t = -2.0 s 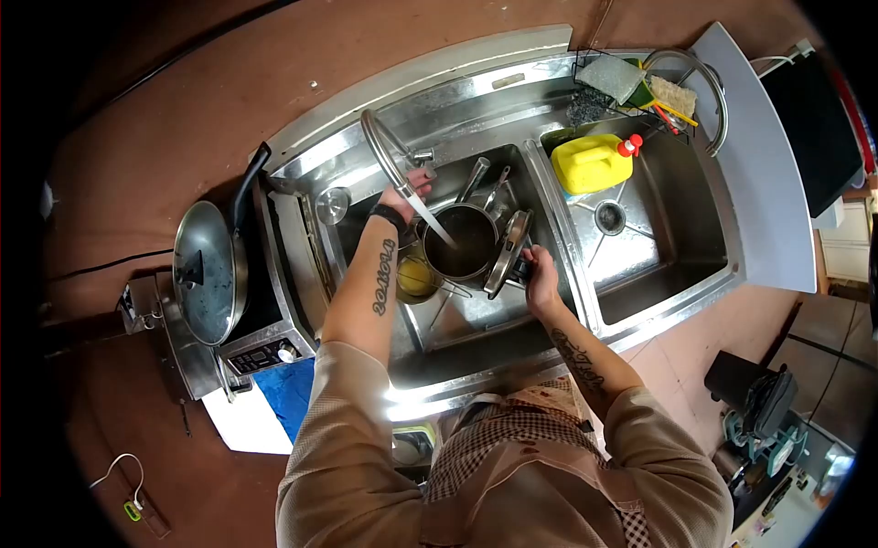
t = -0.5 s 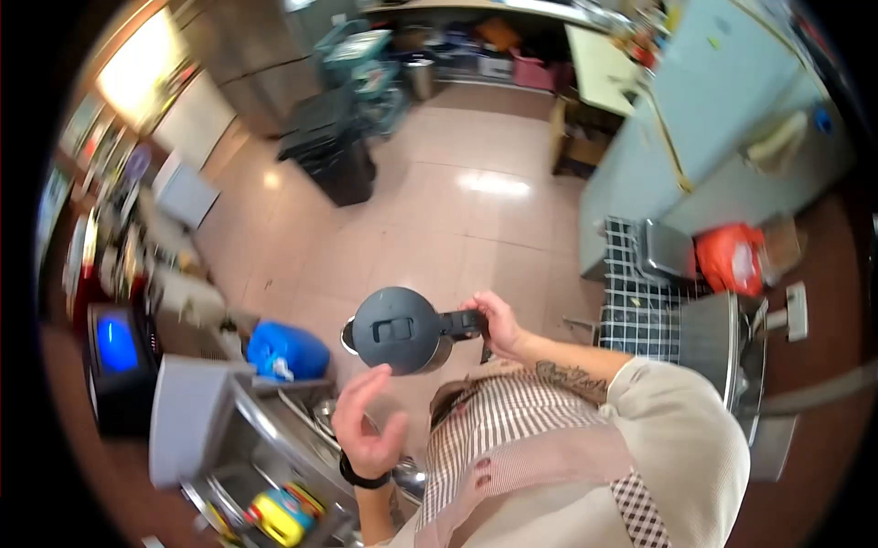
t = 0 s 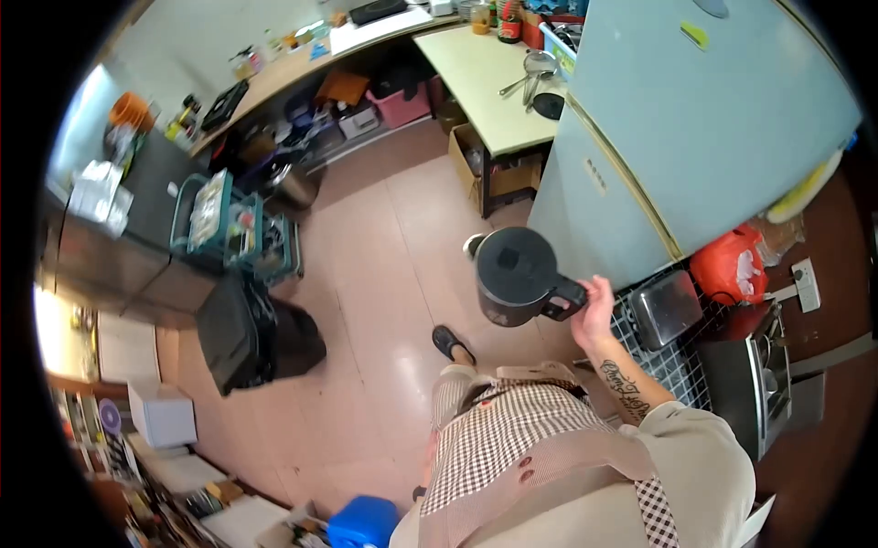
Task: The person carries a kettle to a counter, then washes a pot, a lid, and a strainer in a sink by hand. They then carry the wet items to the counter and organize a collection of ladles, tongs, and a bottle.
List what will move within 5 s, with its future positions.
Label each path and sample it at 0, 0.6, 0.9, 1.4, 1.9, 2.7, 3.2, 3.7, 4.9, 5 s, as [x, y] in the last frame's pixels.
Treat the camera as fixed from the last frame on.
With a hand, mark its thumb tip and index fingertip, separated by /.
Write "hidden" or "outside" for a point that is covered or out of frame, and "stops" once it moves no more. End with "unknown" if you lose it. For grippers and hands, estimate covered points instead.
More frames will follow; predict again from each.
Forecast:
black electric kettle: [519, 277] [544, 103] [553, 78] [561, 78] [564, 80] [559, 83] [559, 83] hidden hidden hidden
left hand: [451, 451]/[446, 440] [366, 217]/[367, 227] [360, 165]/[361, 174] [364, 94]/[365, 102] [377, 106]/[377, 114] [411, 109]/[412, 116] [468, 209]/[474, 216] [548, 360]/[552, 356] outside outside
right hand: [598, 275]/[573, 283] [572, 105]/[560, 103] [562, 74]/[553, 72] [560, 71]/[557, 69] [566, 74]/[560, 72] [440, 112]/[441, 125] [386, 288]/[395, 284] [465, 466]/[460, 469] outside outside

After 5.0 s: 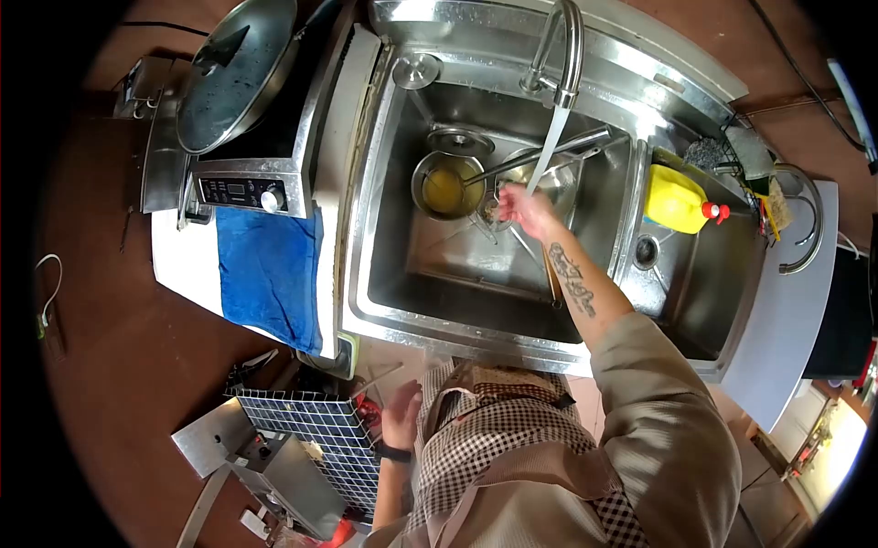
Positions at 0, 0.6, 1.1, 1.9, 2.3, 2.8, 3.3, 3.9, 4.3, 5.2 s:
steel saucepan with wooden handle: [540, 186] [533, 197] [506, 263] [497, 235] [513, 221] [575, 267] [696, 301] [702, 266] [698, 269] [436, 236]
green and yellow sponge: [749, 178] [749, 178] [749, 178] [749, 178] [757, 177] [785, 237] [685, 284] [695, 256] [690, 258] [430, 250]
left hand: [418, 397]/[416, 387] [396, 373]/[398, 363] [413, 375]/[416, 357] [474, 345]/[475, 348] [481, 350]/[485, 336] [510, 367]/[520, 367] [642, 364]/[641, 368] [676, 321]/[670, 323] [664, 326]/[660, 327] [430, 370]/[434, 359]
right hand: [505, 189]/[502, 197] [534, 270]/[541, 273] [547, 340]/[530, 341] [549, 159]/[536, 156] [769, 187]/[776, 181] [783, 264]/[795, 253] [741, 254]/[742, 246] [723, 195]/[716, 191] [714, 200]/[714, 195] [441, 271]/[434, 250]

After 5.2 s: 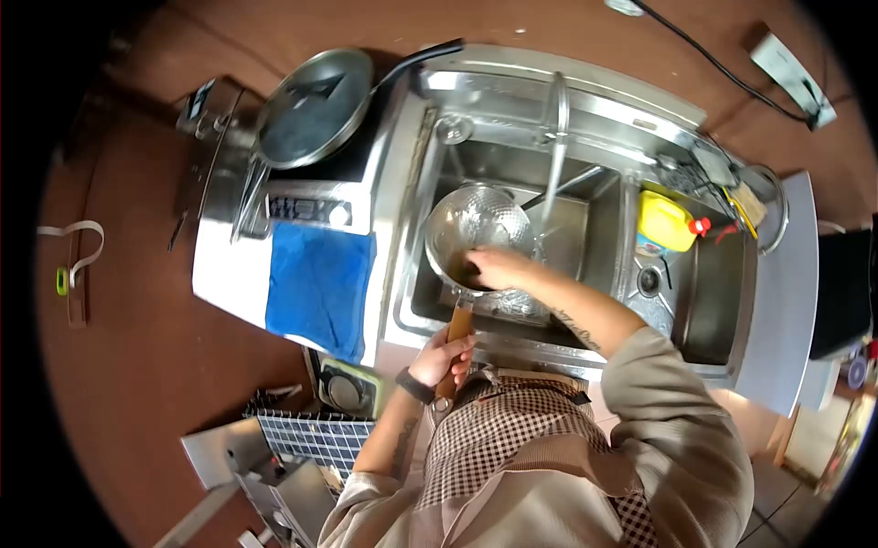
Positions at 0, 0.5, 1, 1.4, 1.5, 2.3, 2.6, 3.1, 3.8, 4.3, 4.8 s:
steel saucepan with wooden handle: [477, 240] [456, 224] [471, 226] [472, 229] [470, 229] [489, 249] [495, 248] [502, 255] [479, 251] [483, 247] [471, 214]
green and yellow sponge: [466, 267] [449, 244] [488, 250] [484, 235] [482, 246] [513, 248] [488, 278] [518, 228] [461, 241] [478, 200] [509, 243]
left hand: [472, 339]/[475, 334] [459, 321]/[453, 320] [463, 324]/[455, 319] [466, 326]/[463, 319] [468, 325]/[466, 319] [477, 339]/[472, 333] [490, 333]/[483, 329] [482, 338]/[481, 334] [478, 324]/[464, 299] [454, 336]/[447, 300] [468, 318]/[460, 320]
right hand: [477, 277]/[471, 262] [439, 227]/[430, 231] [489, 245]/[483, 224] [495, 238]/[488, 220] [495, 246]/[487, 228] [520, 249]/[512, 241] [481, 245]/[471, 256] [512, 234]/[509, 222] [472, 239]/[462, 223] [472, 204]/[480, 208] [509, 239]/[521, 218]

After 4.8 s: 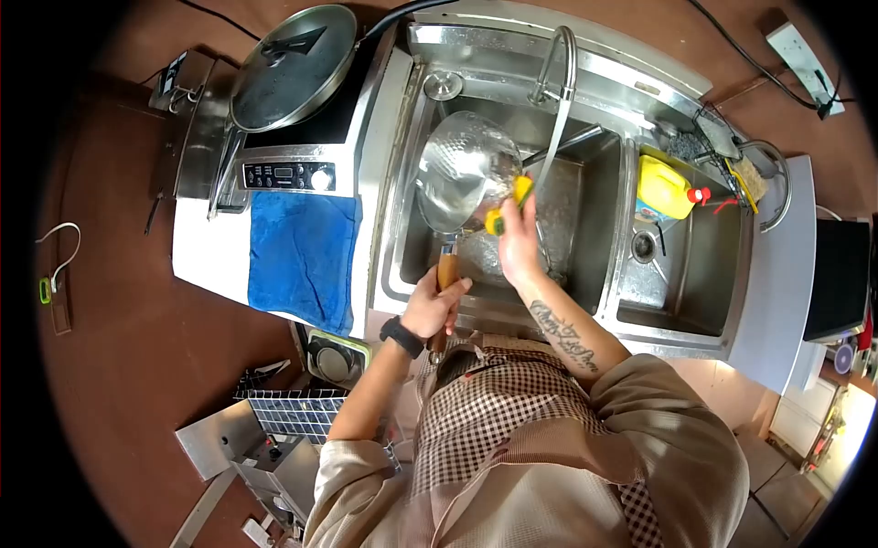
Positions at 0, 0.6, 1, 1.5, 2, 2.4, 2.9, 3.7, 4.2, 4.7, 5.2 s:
steel saucepan with wooden handle: [468, 173] [471, 166] [495, 205] [493, 157] [411, 169] [421, 160] [466, 127] [502, 169] [552, 169] [571, 178] [571, 163]
green and yellow sponge: [509, 204] [482, 189] [521, 173] [483, 253] [520, 226] [531, 230] [547, 246] [624, 138] [629, 150] stops
left hand: [466, 286]/[457, 288] [468, 301]/[462, 289] [469, 331]/[461, 321] [500, 300]/[487, 253] [452, 169]/[479, 158] [469, 159]/[499, 156] [480, 169]/[493, 160] [509, 216]/[516, 218] [539, 208]/[538, 202] [563, 208]/[553, 187] [590, 132]/[584, 127]
right hand: [509, 200]/[521, 178] [488, 190]/[495, 153] [528, 158]/[517, 170] [487, 232]/[483, 236] [522, 247]/[535, 222] [552, 222]/[532, 238] [570, 263]/[567, 225] [626, 144]/[641, 124] [539, 138]/[535, 148] [555, 167]/[553, 166] [581, 150]/[571, 149]

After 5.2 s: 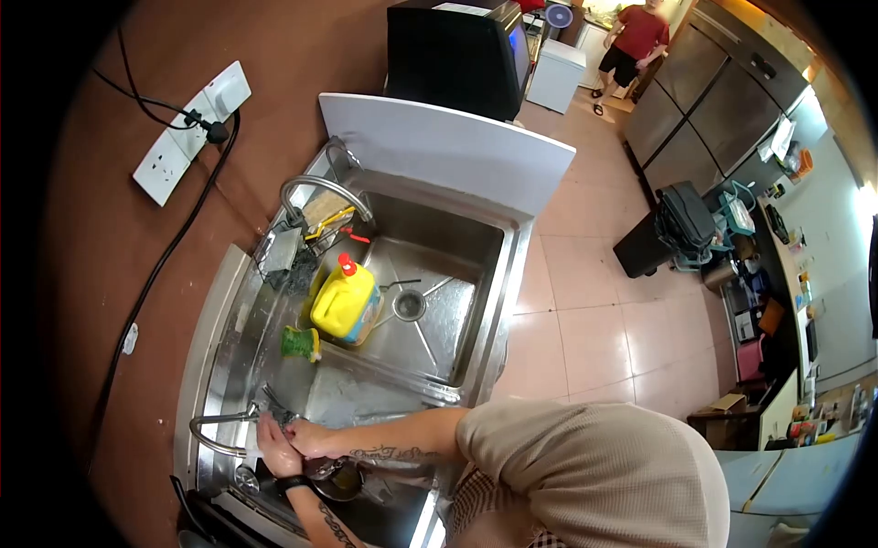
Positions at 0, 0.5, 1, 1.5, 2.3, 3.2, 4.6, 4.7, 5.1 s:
steel saucepan with wooden handle: [299, 444] [290, 452] [295, 464] [301, 469] [309, 440] [299, 451] [325, 457] stops
left hand: [272, 422]/[271, 415] [289, 460]/[281, 451] [292, 505]/[289, 487] [293, 503]/[290, 485] [277, 447]/[282, 433] [301, 459]/[278, 446] [336, 475]/[314, 457] [338, 474]/[316, 457] [331, 481]/[315, 459]
right hand: [286, 441]/[287, 443] [283, 428]/[280, 428] [288, 417]/[288, 430] [274, 472]/[269, 459] [372, 450]/[371, 446] [367, 476]/[376, 476] [383, 475]/[393, 475] stops

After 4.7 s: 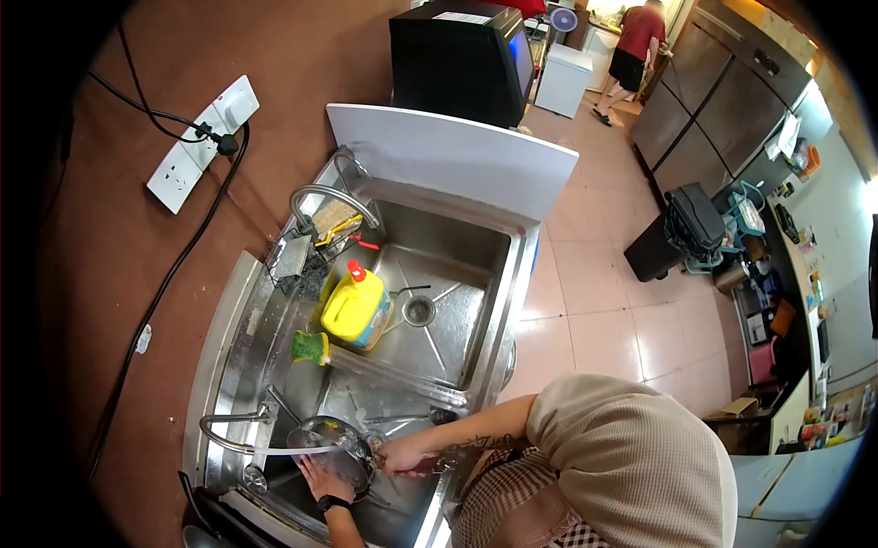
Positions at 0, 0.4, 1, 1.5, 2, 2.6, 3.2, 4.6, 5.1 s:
steel saucepan with wooden handle: [331, 456] [333, 461] [329, 466] [336, 471] [334, 462] [332, 465] [333, 466] [331, 462] [274, 474]
left hand: [344, 475]/[324, 457] [338, 481]/[322, 459] [298, 442]/[298, 441] [302, 454]/[302, 448] [353, 467]/[356, 464] [330, 455]/[335, 449] [334, 451]/[347, 443] [320, 457]/[326, 452] [275, 506]/[275, 481]
right hand: [387, 476]/[397, 475] [388, 481]/[397, 480] [383, 488]/[389, 488] [385, 490]/[391, 491] [392, 487]/[400, 485] [386, 488]/[390, 488] [392, 489]/[394, 488] [387, 472]/[385, 455] [257, 442]/[266, 445]

